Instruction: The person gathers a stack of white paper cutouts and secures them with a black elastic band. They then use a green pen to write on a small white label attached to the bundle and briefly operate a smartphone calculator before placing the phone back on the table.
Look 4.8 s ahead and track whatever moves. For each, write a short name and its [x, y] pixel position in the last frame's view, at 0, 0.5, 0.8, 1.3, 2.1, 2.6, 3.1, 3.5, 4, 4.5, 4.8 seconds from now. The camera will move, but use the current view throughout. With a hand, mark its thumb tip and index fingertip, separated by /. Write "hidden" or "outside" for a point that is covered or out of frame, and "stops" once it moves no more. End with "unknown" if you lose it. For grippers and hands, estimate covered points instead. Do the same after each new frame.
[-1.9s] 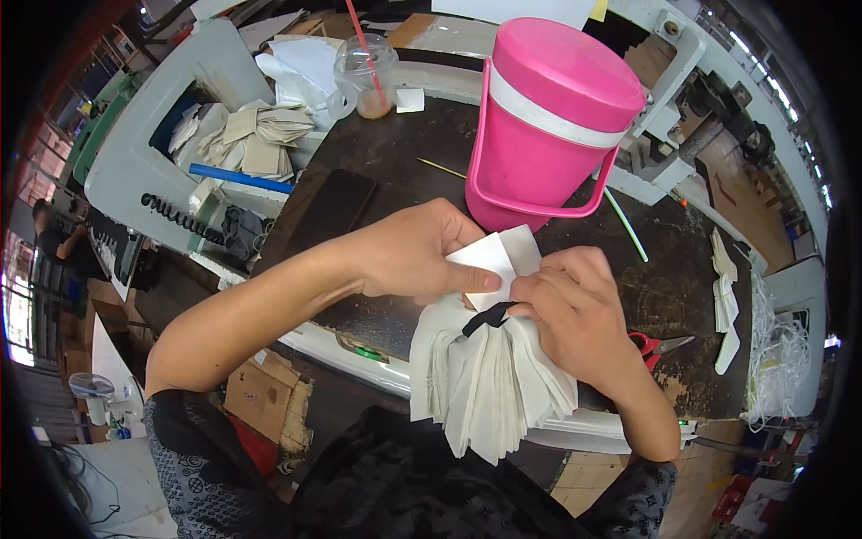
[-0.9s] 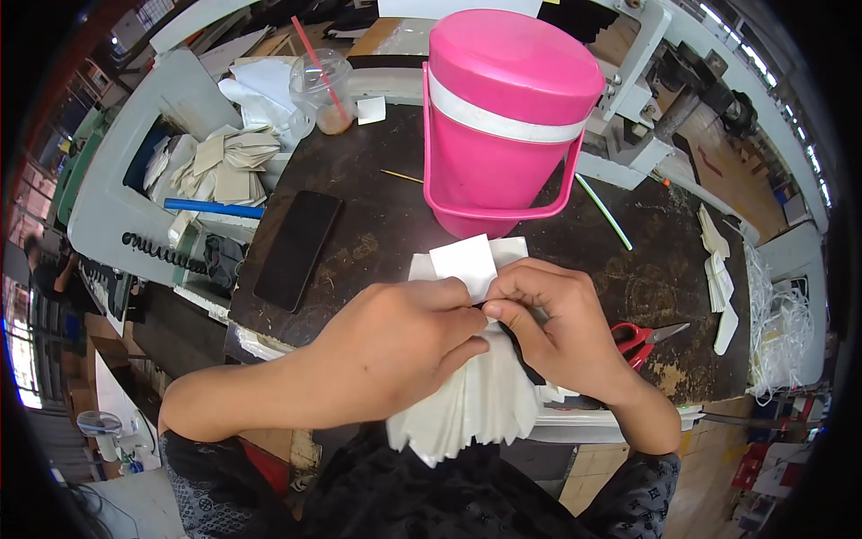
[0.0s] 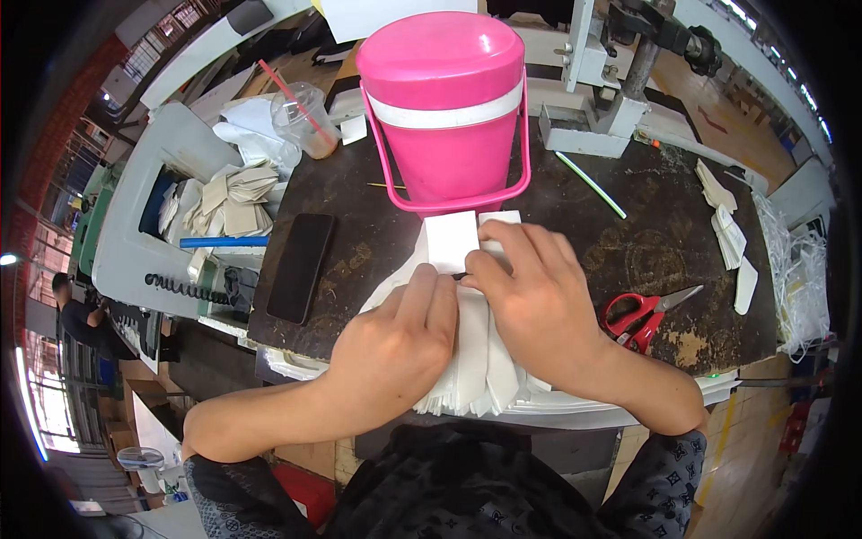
stack of white paper cutouts: [466, 321] [466, 319] [485, 324] [474, 312] [477, 307] [474, 316] [478, 324] [477, 332] [465, 314] [456, 318] [457, 315]
black elastic band: [458, 276] [467, 271] [509, 314] [474, 265] [510, 299] [530, 318] [513, 325] [450, 271] [448, 281] stops
small white paper label: [453, 243] [454, 242] [457, 241] [458, 238] [460, 232] [463, 228] [459, 230] [450, 242] [452, 258] [455, 263] [458, 263]
left hand: [430, 323]/[432, 297] [425, 301]/[440, 284] [430, 316]/[442, 287] [434, 295]/[455, 267] [444, 286]/[452, 272] [448, 279]/[460, 269] [428, 296]/[450, 265] [439, 311]/[459, 280] [431, 304]/[446, 287] [449, 309]/[444, 294] [435, 304]/[434, 296]
right hand: [489, 287]/[488, 270] [475, 273]/[478, 265] [481, 269]/[481, 260] [478, 263]/[478, 260] [480, 262]/[473, 258] [485, 258]/[477, 258] [471, 254]/[466, 258] [465, 261]/[469, 257] [467, 283]/[474, 278] [477, 282]/[477, 270] [477, 282]/[478, 272]

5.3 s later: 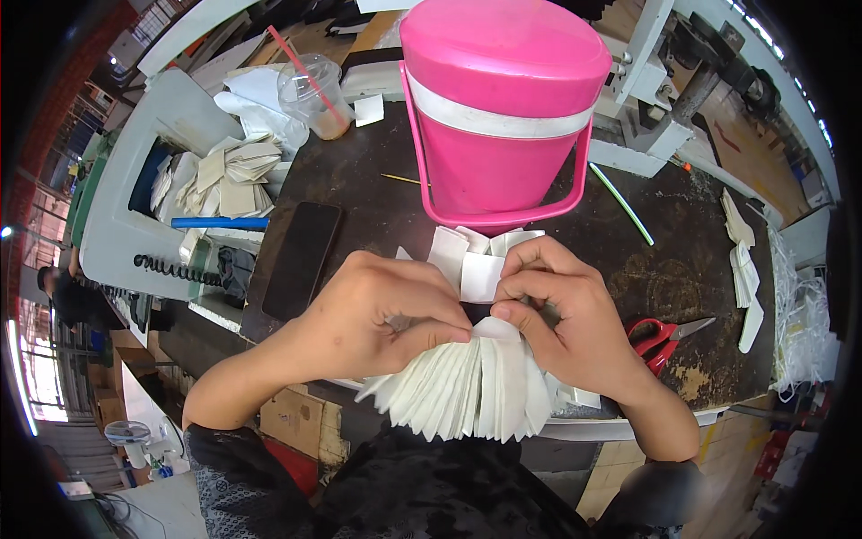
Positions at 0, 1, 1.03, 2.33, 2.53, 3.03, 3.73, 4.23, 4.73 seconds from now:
stack of white paper cutouts: [478, 345] [489, 347] [492, 348] [468, 357] [471, 358] [468, 354] [475, 366] [479, 354] [462, 360]
small white paper label: [482, 288] [483, 283] [481, 284] [489, 314] [492, 312] [490, 313] [493, 315] [506, 323] [485, 327]
left hand: [457, 341]/[463, 322] [458, 340]/[475, 328] [457, 343]/[476, 330] [444, 334]/[472, 297] [439, 329]/[459, 298] [433, 324]/[436, 309] [460, 333]/[453, 320] [473, 305]/[473, 302] [462, 288]/[438, 261]
right hand: [502, 311]/[502, 300] [501, 302]/[505, 295] [500, 302]/[504, 294] [499, 320]/[503, 303] [517, 329]/[518, 310] [522, 326]/[516, 309] [525, 321]/[519, 307] [513, 324]/[509, 313] [512, 313]/[508, 302]

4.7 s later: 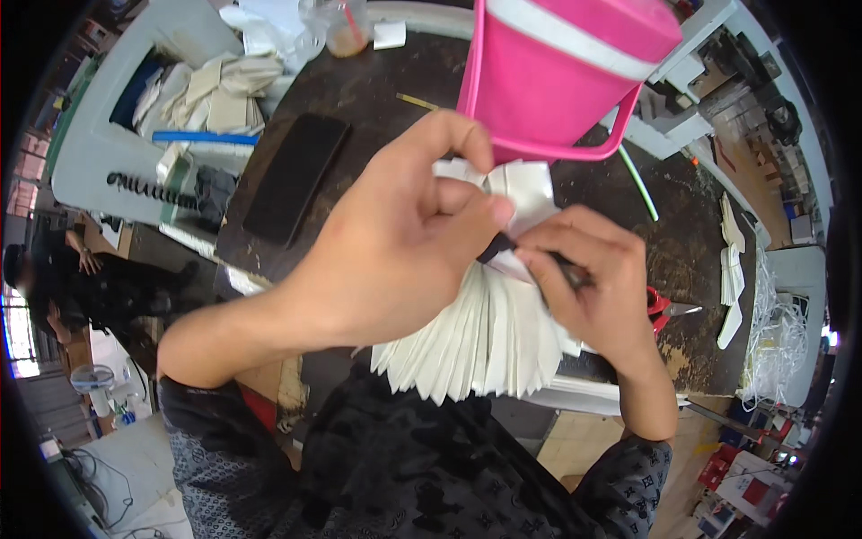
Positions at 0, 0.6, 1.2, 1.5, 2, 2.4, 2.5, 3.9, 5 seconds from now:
stack of white paper cutouts: [482, 294] [481, 298] [478, 290] [487, 307] [490, 307] [483, 326] [484, 328] [452, 283] [471, 280]
black elastic band: [498, 245] [513, 255] [477, 246] [485, 277] [471, 289] [462, 278] [465, 280] [475, 231] [454, 230]
small white paper label: [512, 260] [514, 250] [484, 242] [484, 283] [471, 308] [467, 318] [470, 320] [466, 245] [456, 227]
left hand: [507, 207]/[484, 173] [489, 277]/[478, 259] [363, 238]/[355, 224] [426, 258]/[408, 259] [452, 299]/[439, 282] [447, 301]/[450, 290] [451, 313]/[452, 305] [463, 249]/[461, 228] [405, 285]/[440, 252]
right hand: [532, 253]/[531, 240] [530, 260]/[529, 246] [572, 269]/[577, 257] [547, 293]/[556, 276] [493, 303]/[503, 288] [480, 288]/[481, 269] [483, 287]/[483, 270] [493, 238]/[491, 229] [476, 231]/[476, 220]

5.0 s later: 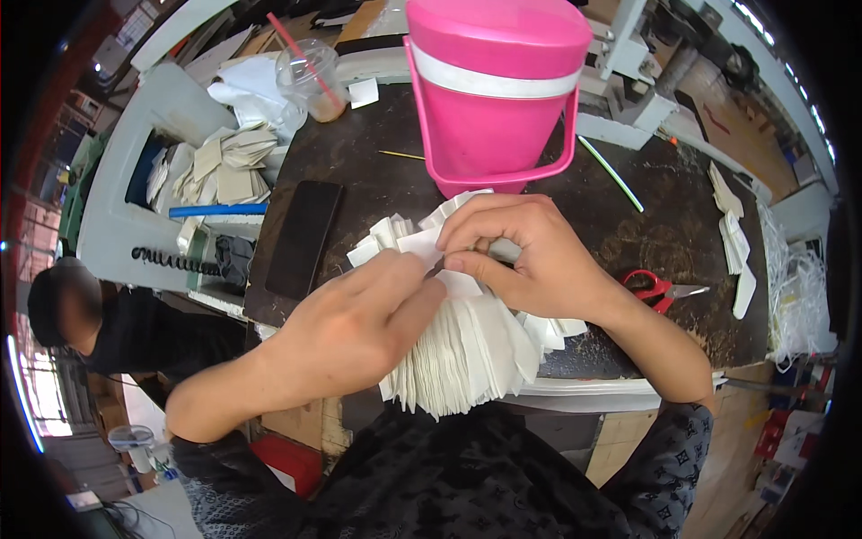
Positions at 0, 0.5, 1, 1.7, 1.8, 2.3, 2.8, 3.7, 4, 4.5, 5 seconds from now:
stack of white paper cutouts: [461, 307] [458, 296] [471, 306] [473, 303] [468, 304] [462, 296] [462, 306] [438, 312] [444, 316] [453, 319] [433, 326]
black elastic band: [438, 267] [436, 269] [444, 267] [442, 265] [448, 261] [441, 269] [442, 276] [440, 291] [450, 296] [457, 295] [440, 297]
small white paper label: [439, 264] [460, 340] [467, 318] [456, 309] [453, 296] [451, 301] [458, 310] [450, 299] [466, 305] [480, 304] [462, 311]
left hand: [405, 320]/[428, 288] [410, 362]/[428, 355] [425, 340]/[431, 324] [420, 345]/[437, 293] [417, 340]/[431, 289] [425, 352]/[428, 312] [420, 336]/[424, 305] [360, 312]/[348, 308] [323, 305]/[319, 311] [329, 262]/[337, 275] [326, 253]/[337, 265]
right hand: [457, 264]/[457, 255] [462, 267]/[464, 261] [453, 262]/[458, 258] [464, 257]/[466, 257] [465, 254]/[467, 253] [460, 271]/[466, 261] [467, 293]/[470, 282] [503, 285]/[501, 277] [542, 281]/[543, 277] [564, 256]/[567, 261] [523, 268]/[536, 269]

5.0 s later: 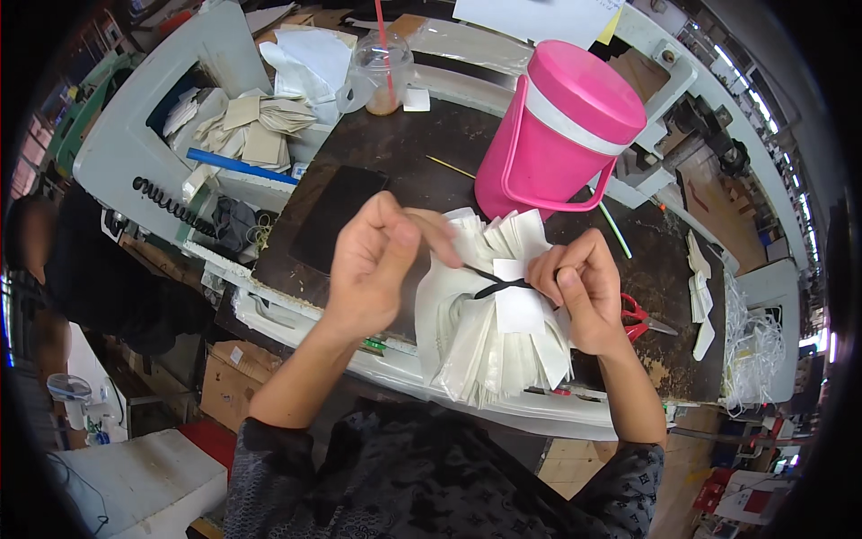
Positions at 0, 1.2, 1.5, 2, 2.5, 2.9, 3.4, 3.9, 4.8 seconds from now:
stack of white paper cutouts: [490, 307] [498, 307] [500, 309] [506, 328] [493, 336] [484, 342] [489, 338] [480, 330] [477, 336]
black elastic band: [501, 283] [499, 280] [498, 282] [505, 305] [508, 304] [499, 276] [497, 282] [483, 298] [495, 302]
small white paper label: [519, 296] [519, 297] [521, 295] [524, 321] [510, 336] [499, 333] [503, 326] [487, 315] [479, 336]
left hand: [414, 223]/[410, 238] [464, 280]/[471, 268] [476, 283]/[466, 283] [473, 281]/[484, 305] [479, 301]/[497, 313] [478, 314]/[477, 264] [460, 282]/[453, 296] [426, 291]/[428, 298] [463, 337]/[470, 326]
right hand: [567, 271]/[568, 277] [528, 281]/[533, 271] [528, 284]/[538, 281] [550, 304]/[560, 327] [531, 311]/[507, 306] [506, 305]/[496, 265] [534, 272]/[514, 290] [538, 271]/[529, 299] [549, 218]/[516, 195]

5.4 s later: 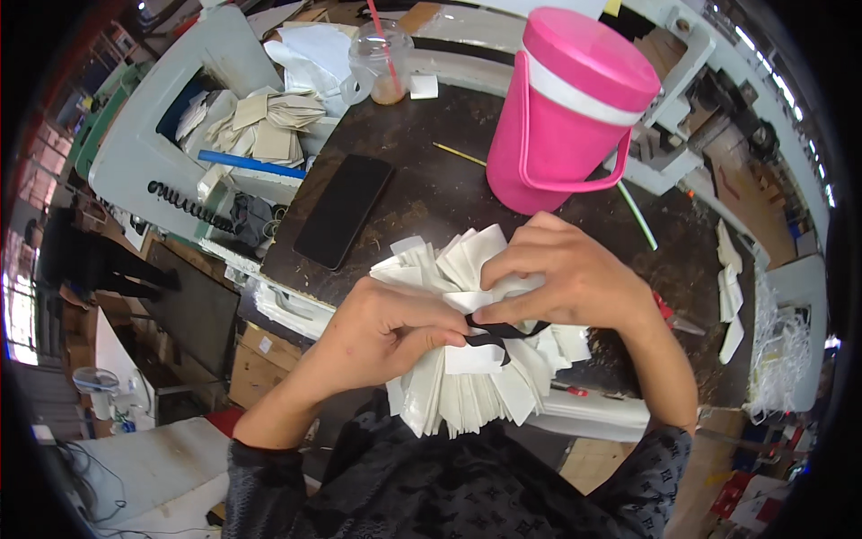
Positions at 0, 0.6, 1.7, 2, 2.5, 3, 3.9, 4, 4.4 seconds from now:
black elastic band: [490, 331] [461, 309] [481, 305] [482, 321] [492, 316] [474, 312] [470, 291] stops
small white paper label: [473, 340] [460, 326] [471, 341] [465, 343] [462, 337] [472, 330] [468, 339] [468, 339] [475, 334]
left hand: [454, 334]/[460, 326] [425, 325]/[422, 319] [453, 321]/[455, 315] [449, 323]/[451, 318] [435, 306]/[433, 304] [435, 314]/[438, 315] [451, 303]/[442, 291] [453, 301]/[437, 294] [454, 323]/[459, 301]
right hand: [518, 320]/[481, 320] [500, 286]/[503, 298] [504, 274]/[480, 241] [541, 302]/[523, 282] [498, 296]/[488, 307] [483, 287]/[463, 285] [467, 296]/[452, 257] [477, 311]/[455, 279] [471, 274]/[465, 292]

